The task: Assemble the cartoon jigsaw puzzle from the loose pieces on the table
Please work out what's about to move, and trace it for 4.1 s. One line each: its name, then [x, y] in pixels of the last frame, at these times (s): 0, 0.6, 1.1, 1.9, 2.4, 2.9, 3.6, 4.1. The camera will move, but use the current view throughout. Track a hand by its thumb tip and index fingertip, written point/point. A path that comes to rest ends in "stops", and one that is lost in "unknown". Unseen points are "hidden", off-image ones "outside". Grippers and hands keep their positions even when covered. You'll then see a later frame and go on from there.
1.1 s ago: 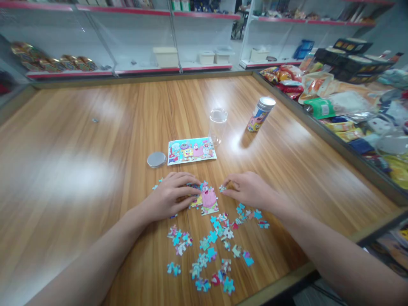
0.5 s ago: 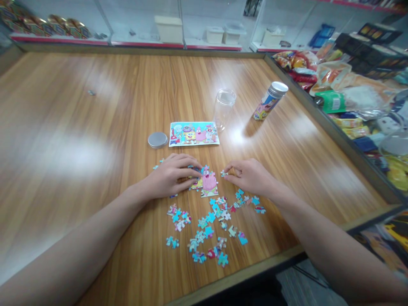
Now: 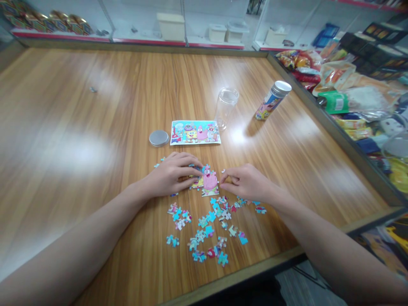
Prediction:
left hand: [196, 180]/[204, 177] [196, 180]/[204, 177] [197, 180]/[204, 177] [196, 180]/[204, 177] [196, 180]/[204, 177] [196, 180]/[204, 177] [175, 155]/[183, 156] [153, 147]/[159, 147]
right hand: [223, 185]/[222, 184] [222, 189]/[225, 191] [222, 189]/[226, 191] [222, 190]/[224, 191] [235, 163]/[224, 161] [238, 167]/[225, 152] [228, 201]/[228, 198] [228, 194]/[227, 196]

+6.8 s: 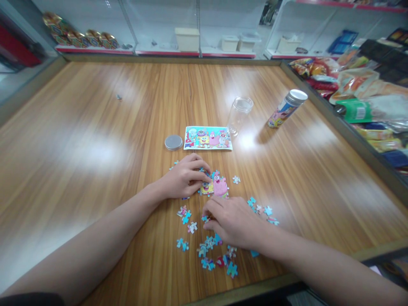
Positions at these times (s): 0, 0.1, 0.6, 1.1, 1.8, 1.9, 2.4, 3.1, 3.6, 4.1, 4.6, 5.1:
blue, white and red puzzle piece: [205, 218] [205, 219] [226, 175] [224, 176] [224, 180] [224, 180] [225, 182] [232, 170] stops
pale multicolored puzzle piece: hidden hidden [234, 203] [234, 203] [234, 203] [234, 203] [234, 203] [234, 203] [234, 203] [234, 203] [234, 203] [234, 191]
right hand: [207, 224]/[208, 215] [207, 225]/[209, 217] [228, 172]/[228, 171] [225, 174]/[224, 172] [226, 176]/[222, 175] [229, 174]/[223, 175] [226, 181]/[225, 179] [197, 231]/[196, 225] [196, 235]/[186, 217] [194, 256]/[183, 234] [245, 192]/[244, 191] [238, 190]/[236, 187]

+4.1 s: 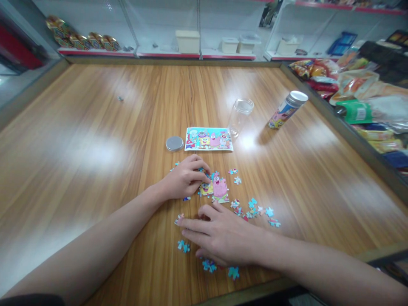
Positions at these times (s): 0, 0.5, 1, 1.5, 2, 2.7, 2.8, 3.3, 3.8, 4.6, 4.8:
pale multicolored puzzle piece: [235, 204] [235, 204] [235, 193] [243, 197] [243, 197] [243, 197] [243, 197] [243, 197] hidden hidden hidden
pale green patterned edge puzzle piece: [235, 235] [235, 235] [235, 235] [235, 235] [235, 235] [235, 235] [235, 235] [234, 233] [228, 217] [212, 202] [213, 203]
left hand: [202, 178]/[211, 185] [209, 189]/[217, 186] [208, 190]/[215, 188] unknown
right hand: [195, 258]/[184, 236] [246, 194]/[245, 192] [239, 191]/[237, 188] [252, 205]/[249, 203] [245, 213]/[245, 213] [244, 224]/[243, 223] [242, 226]/[241, 223] [239, 234]/[235, 237] [226, 225]/[229, 223] [217, 206]/[213, 199] [217, 207]/[212, 198]

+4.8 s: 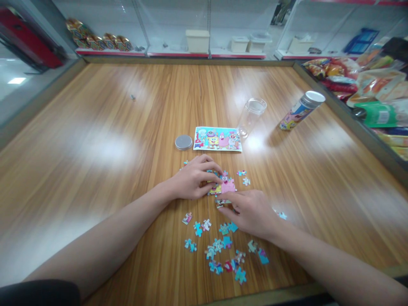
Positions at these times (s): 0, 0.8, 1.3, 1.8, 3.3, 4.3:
pale green patterned edge puzzle piece: [220, 203] [221, 204] [218, 199] [212, 198] stops
right hand: [224, 208]/[219, 199] [225, 208]/[225, 201] [221, 204]/[221, 196] [214, 203]/[218, 195] [225, 206]/[212, 203] [228, 206]/[215, 204]

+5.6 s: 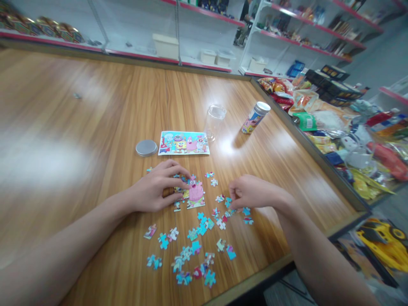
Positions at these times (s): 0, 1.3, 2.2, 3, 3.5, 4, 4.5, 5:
left hand: [181, 195]/[191, 191] [162, 167]/[176, 170] [159, 173]/[177, 179] [159, 174]/[176, 181] [162, 174]/[177, 182] stops
right hand: [234, 206]/[238, 204] [235, 170]/[219, 167] [231, 179]/[220, 184] stops

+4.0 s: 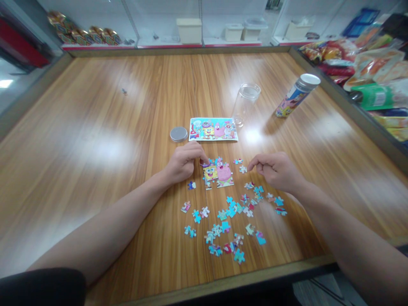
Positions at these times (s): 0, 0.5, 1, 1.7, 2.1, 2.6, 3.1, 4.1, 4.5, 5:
white and pale blue puzzle piece: [243, 169] [243, 169] [243, 169] [243, 169] [243, 169] [243, 169] [243, 169] [239, 176] [240, 176] [234, 178]
left hand: [192, 159]/[207, 166] [193, 160]/[207, 167] [194, 159]/[207, 167] [191, 161]/[207, 167] [190, 159]/[205, 166] [192, 158]/[205, 166] [187, 154]/[200, 154] [214, 177]/[221, 172] [217, 183]/[226, 177] [216, 182]/[226, 176]
right hand: [264, 167]/[250, 172] [262, 167]/[249, 171] [261, 167]/[249, 172] [264, 164]/[251, 168] [261, 164]/[249, 169] [261, 164]/[249, 169] [260, 165]/[248, 168] [240, 180]/[242, 176] [243, 178]/[241, 174] [240, 182]/[237, 176]

